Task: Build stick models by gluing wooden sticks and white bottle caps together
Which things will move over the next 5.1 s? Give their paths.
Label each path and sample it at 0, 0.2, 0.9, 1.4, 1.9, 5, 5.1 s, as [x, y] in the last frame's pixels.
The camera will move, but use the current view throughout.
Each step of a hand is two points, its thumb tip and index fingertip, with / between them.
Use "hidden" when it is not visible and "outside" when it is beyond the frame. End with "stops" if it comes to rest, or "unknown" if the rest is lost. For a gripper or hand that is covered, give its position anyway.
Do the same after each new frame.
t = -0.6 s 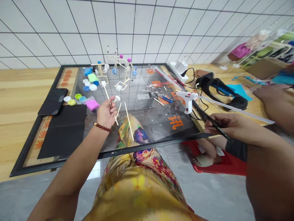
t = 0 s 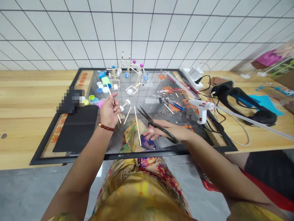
black scissors: [156, 126] [147, 116] [148, 116] [147, 118] [148, 118] [150, 108] [149, 109]
long wooden stick: [114, 104] [113, 103] [140, 104] [140, 106] [140, 108] [143, 105] [143, 105]
wooden stick: [137, 126] [130, 124] [129, 131] stops
left hand: [113, 95]/[117, 94] [115, 96]/[119, 95] [141, 108]/[142, 113] [138, 113]/[140, 121] [140, 111]/[139, 119] unknown
right hand: [147, 132]/[147, 132] [139, 122]/[141, 122] [144, 119]/[151, 119] [145, 121]/[151, 121] [144, 119]/[150, 120] [145, 112]/[151, 113] [145, 111]/[151, 113]

